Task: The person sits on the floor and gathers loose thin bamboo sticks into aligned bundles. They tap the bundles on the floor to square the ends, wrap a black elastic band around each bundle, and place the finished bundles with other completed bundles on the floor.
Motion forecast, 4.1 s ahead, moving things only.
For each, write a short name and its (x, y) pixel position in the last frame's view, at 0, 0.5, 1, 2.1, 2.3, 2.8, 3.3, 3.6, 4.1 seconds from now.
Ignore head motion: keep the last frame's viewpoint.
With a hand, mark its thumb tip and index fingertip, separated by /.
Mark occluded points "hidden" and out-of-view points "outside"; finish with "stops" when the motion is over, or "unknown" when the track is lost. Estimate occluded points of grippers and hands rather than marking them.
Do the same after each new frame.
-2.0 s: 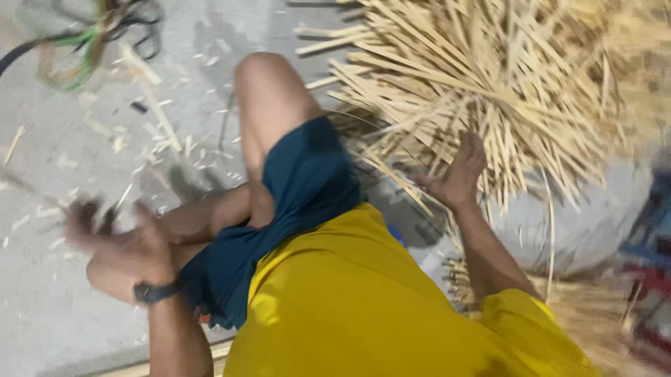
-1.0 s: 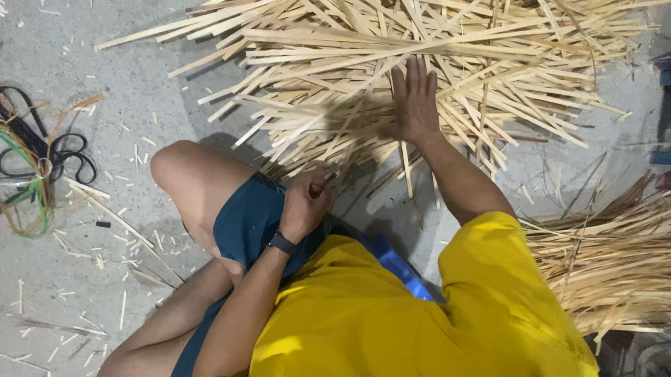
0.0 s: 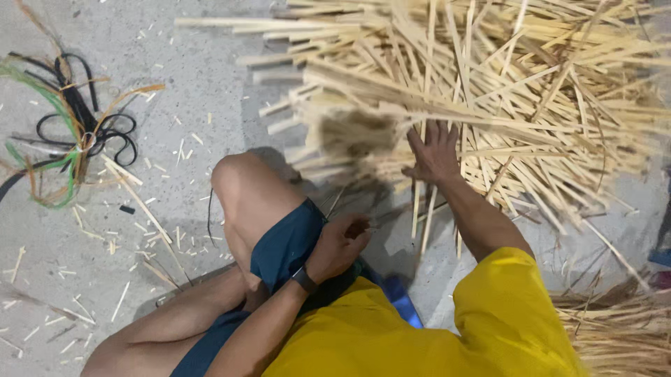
left hand: (368, 234)/(367, 218) (362, 218)/(356, 203) (340, 146)/(299, 131) (343, 156)/(333, 157) (348, 150)/(345, 146) (348, 139)/(348, 142) (333, 141)/(319, 141) (347, 137)/(342, 140) (343, 144)/(340, 142)
right hand: (403, 174)/(410, 126) (382, 107)/(396, 75) (436, 74)/(508, 21) (441, 190)/(480, 166) (380, 155)/(396, 130) (359, 143)/(361, 142) (426, 79)/(440, 75) (356, 153)/(362, 145) (360, 158)/(366, 153)

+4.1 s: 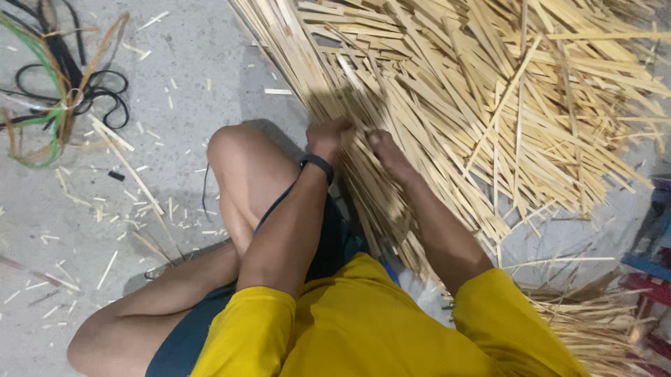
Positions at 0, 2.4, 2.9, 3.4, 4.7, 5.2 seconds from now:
bundle of thin bamboo sticks: (338, 117) hidden hidden outside outside outside
right hand: (368, 139)/(374, 135) (315, 120)/(305, 132) unknown

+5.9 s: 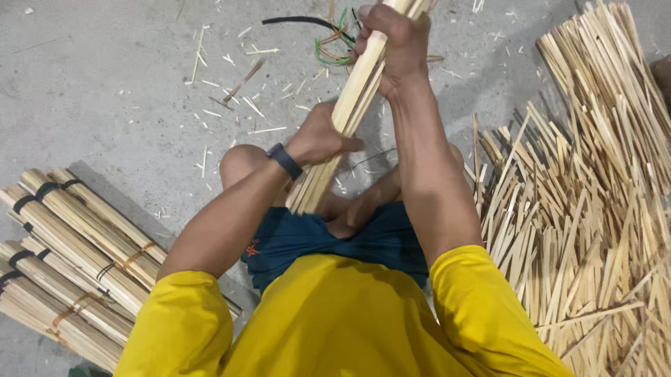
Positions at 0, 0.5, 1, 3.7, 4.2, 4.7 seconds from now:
bundle of thin bamboo sticks: (354, 99) (363, 126) (335, 125) (254, 18) (262, 20) (268, 22)
left hand: (361, 147)/(357, 125) (385, 152)/(378, 139) (362, 108)/(354, 106) unknown
right hand: (369, 14)/(368, 17) (374, 77)/(392, 67) (434, 315)/(460, 323) (271, 64)/(293, 37) unknown

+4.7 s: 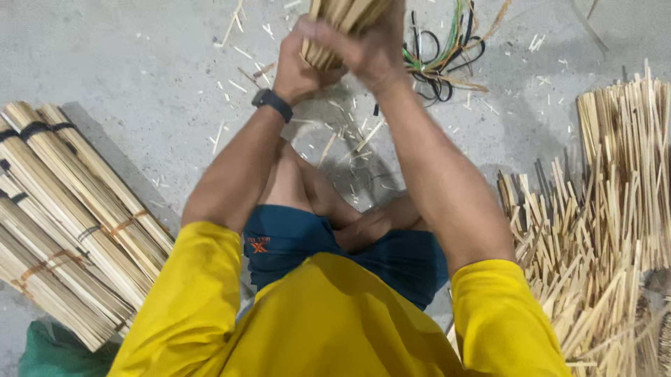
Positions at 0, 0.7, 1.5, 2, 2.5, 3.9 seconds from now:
bundle of thin bamboo sticks: (333, 37) outside (376, 6) (313, 112) (331, 119) (297, 132)
orange tying strip: (488, 31) (488, 31) (488, 31) hidden hidden (510, 142)
left hand: (350, 63)/(335, 16) (354, 28)/outside (325, 81)/(327, 34) (295, 170)/(291, 128) (319, 173)/(316, 140) (307, 177)/(302, 158)

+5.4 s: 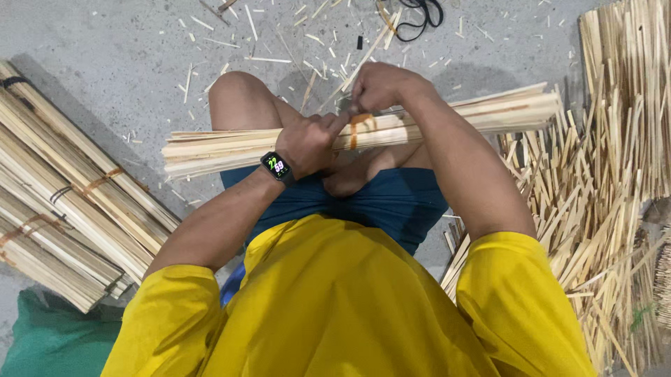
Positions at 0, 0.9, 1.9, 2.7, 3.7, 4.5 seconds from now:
bundle of thin bamboo sticks: (362, 131) (352, 131) (352, 129) (371, 142) (378, 146) (388, 134)
orange tying strip: (356, 126) (358, 122) (356, 129) (387, 123) (381, 151) (371, 136)
left hand: (339, 147)/(348, 114) (339, 147)/(351, 121) (349, 140)/(339, 128) (374, 147)/(385, 125) (379, 141)/(385, 138) (371, 123)/(367, 118)
right hand: (359, 109)/(355, 106) (358, 155)/(356, 153) (356, 147)/(353, 152) (387, 133)/(384, 145) (394, 162)/(391, 156) (380, 165)/(384, 170)

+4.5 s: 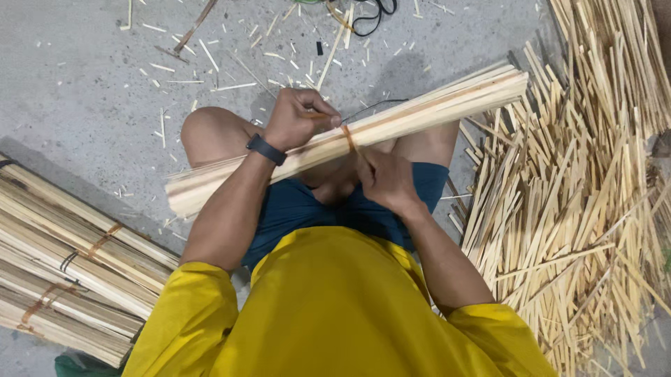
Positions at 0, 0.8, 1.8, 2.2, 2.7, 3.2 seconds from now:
orange tying strip: (346, 134) (347, 133) (362, 124) (357, 145) (357, 128) (349, 134)
left hand: (342, 122)/(337, 118) (330, 82)/(337, 89) (361, 131)/(356, 131) (353, 141)/(352, 137) (354, 142)/(354, 137) (336, 167)/(338, 157)
right hand: (360, 162)/(366, 166) (368, 142)/(364, 156) (370, 122)/(373, 123) (370, 137)/(369, 132) (361, 129)/(364, 123) (370, 121)/(377, 121)

